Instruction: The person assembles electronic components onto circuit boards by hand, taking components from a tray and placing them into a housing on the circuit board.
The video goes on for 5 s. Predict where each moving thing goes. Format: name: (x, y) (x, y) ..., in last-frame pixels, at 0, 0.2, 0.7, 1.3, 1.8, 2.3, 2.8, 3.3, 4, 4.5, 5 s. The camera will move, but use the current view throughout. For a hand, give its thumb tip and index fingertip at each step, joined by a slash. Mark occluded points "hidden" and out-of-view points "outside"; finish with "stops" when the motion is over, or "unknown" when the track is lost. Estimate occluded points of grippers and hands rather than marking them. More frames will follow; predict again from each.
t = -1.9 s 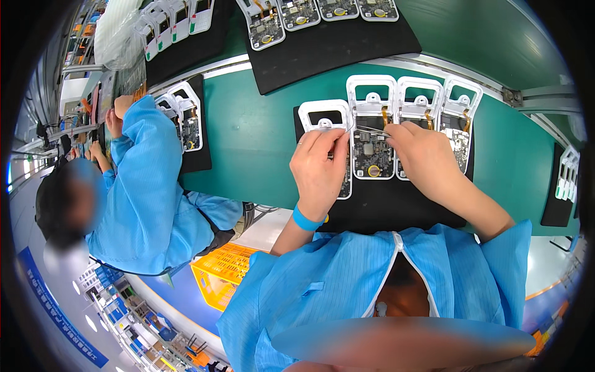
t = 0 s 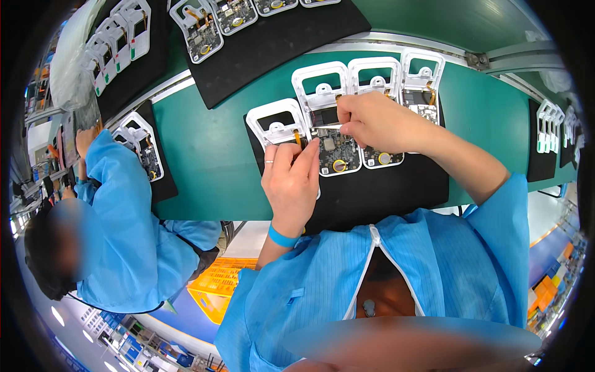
metal tweezers: (335, 126) (332, 126) (327, 122) (325, 120) (324, 121) (333, 134) (313, 158) (288, 161) (268, 179) (263, 183) (262, 183)
left hand: (312, 152)/(315, 140) (311, 152)/(313, 140) (306, 149)/(308, 135) (305, 146)/(306, 134) (303, 146)/(305, 133) (280, 182)/(280, 171) (267, 173)/(264, 166) (254, 177)/(253, 172) (250, 184)/(235, 174) (243, 186)/(229, 180) (240, 186)/(231, 177)
right hand: (345, 128)/(353, 127) (340, 129)/(352, 126) (334, 123)/(345, 122) (333, 120)/(342, 114) (335, 123)/(338, 118) (346, 140)/(351, 130) (316, 167)/(326, 158) (296, 167)/(303, 159) (273, 184)/(282, 179) (269, 188)/(275, 184) (268, 189)/(277, 183)

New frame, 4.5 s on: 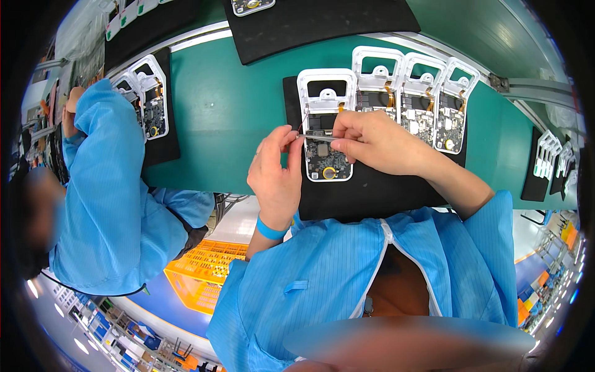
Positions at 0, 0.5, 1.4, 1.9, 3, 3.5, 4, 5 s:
metal tweezers: (327, 138) (329, 137) (335, 126) (333, 127) (332, 127) (335, 127) (335, 125) (339, 127)
left hand: (298, 139)/(286, 126) (294, 138)/(283, 126) (296, 138)/(295, 132) (309, 150)/(311, 139) (311, 148)/(313, 138) unknown
right hand: (335, 144)/(341, 142) (337, 144)/(345, 140) (344, 129)/(351, 133) (344, 127)/(349, 131) (342, 128)/(349, 127) (343, 128)/(351, 130) (343, 126)/(351, 125) (351, 129)/(358, 124)

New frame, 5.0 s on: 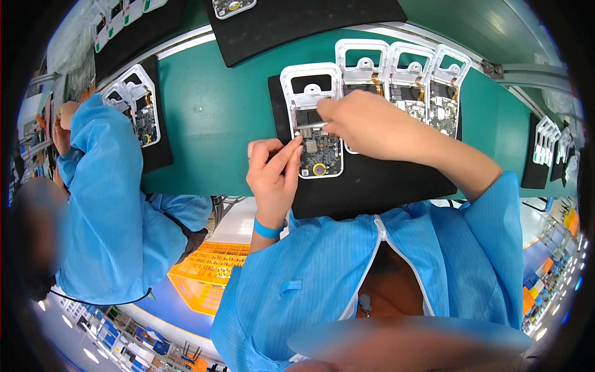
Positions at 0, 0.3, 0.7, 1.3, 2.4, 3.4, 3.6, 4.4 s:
metal tweezers: (318, 126) (376, 115) (391, 116) (385, 120) (374, 111) (371, 108) (372, 108) (374, 102)
left hand: (298, 150)/(298, 138) (311, 148)/(311, 136) (351, 120)/(345, 111) (349, 126)/(351, 117) (352, 128)/(350, 119) (351, 133)/(355, 122) (351, 133)/(355, 121) (340, 104)/(337, 98)
right hand: (330, 127)/(338, 121) (383, 119)/(390, 118) (397, 127)/(401, 124) (395, 122)/(395, 121) (386, 110)/(386, 112) (385, 108)/(387, 109) (384, 107)/(385, 108) (387, 102)/(386, 101)

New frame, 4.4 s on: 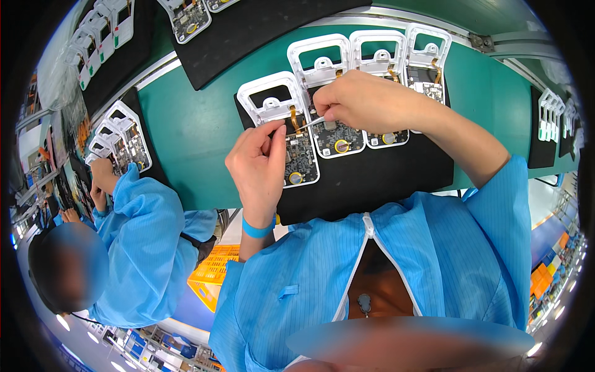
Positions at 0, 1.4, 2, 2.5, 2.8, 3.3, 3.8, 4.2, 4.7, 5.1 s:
metal tweezers: (317, 121) (321, 119) (324, 120) (337, 149) (324, 195) (308, 207) (309, 201) (308, 201) (309, 200) (312, 197)
left hand: (280, 131)/(278, 125) (294, 124)/(289, 125) (298, 126)/(293, 125) (295, 134)/(291, 135) (296, 136)/(291, 135) (297, 139)/(292, 136) (295, 133)/(292, 131) stops
right hand: (331, 118)/(333, 116) (333, 115)/(333, 112) (337, 115)/(336, 114) (348, 149)/(352, 142) (340, 199)/(341, 190) (324, 203)/(323, 197) (328, 197)/(324, 191) (327, 196)/(324, 191) (328, 195)/(326, 191) (329, 192)/(329, 188)

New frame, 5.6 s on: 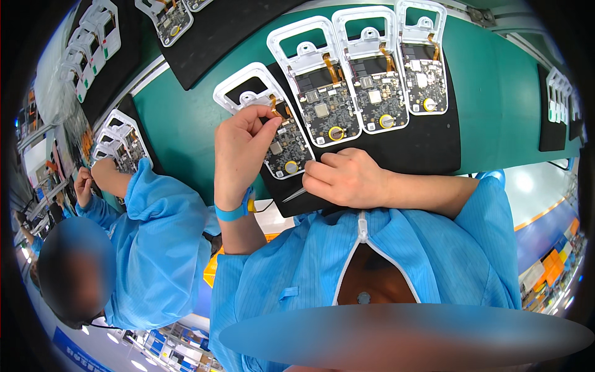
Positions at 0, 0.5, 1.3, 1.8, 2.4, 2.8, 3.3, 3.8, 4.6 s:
metal tweezers: (301, 192) (299, 191) (302, 189) (303, 187) (306, 185) (308, 184) (304, 185) (302, 188) (280, 170)
white housing with circuit board: (267, 121) (267, 122) (266, 122) (265, 121) (266, 119) (267, 120) (265, 121) (263, 123) (255, 131)
left hand: (276, 121)/(274, 118) (277, 121)/(275, 121) (279, 118)/(278, 117) (279, 116)/(277, 115) (282, 113)/(281, 113) (284, 115)/(281, 114) (279, 117)/(275, 115) (273, 120)/(269, 119) (254, 186)/(247, 185)
right hand: (318, 185)/(319, 180) (319, 186)/(317, 180) (322, 183)/(319, 177) (321, 181)/(320, 176) (325, 180)/(322, 174) (328, 180)/(326, 173) (323, 180)/(320, 174) (319, 182)/(316, 175) (294, 157)/(260, 143)

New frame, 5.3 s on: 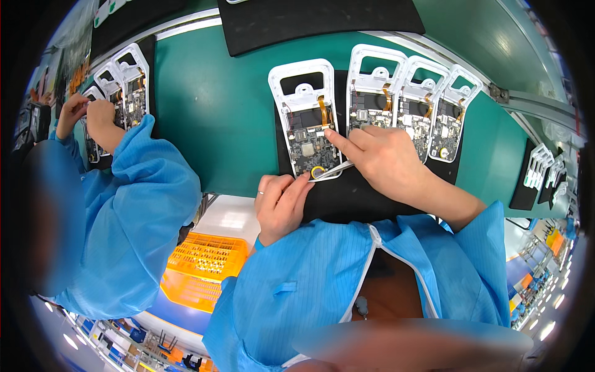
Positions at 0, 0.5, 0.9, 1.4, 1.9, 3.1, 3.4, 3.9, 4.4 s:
metal tweezers: (338, 168) (344, 165) (345, 167) (427, 156) (359, 131) (440, 111) (503, 109) (489, 121) (521, 126)
left hand: (310, 183)/(307, 174) (307, 181)/(305, 173) (311, 186)/(309, 178) (321, 221)/(319, 215) (306, 221)/(304, 217) (326, 206)/(327, 201) (328, 201)/(332, 196) unknown
right hand: (357, 157)/(333, 132) (362, 151)/(335, 128) (361, 159)/(342, 137) (421, 163)/(390, 144) (347, 143)/(340, 141) (435, 117)/(429, 112) (492, 109)/(487, 104) (484, 123)/(481, 117) (517, 125)/(513, 119)

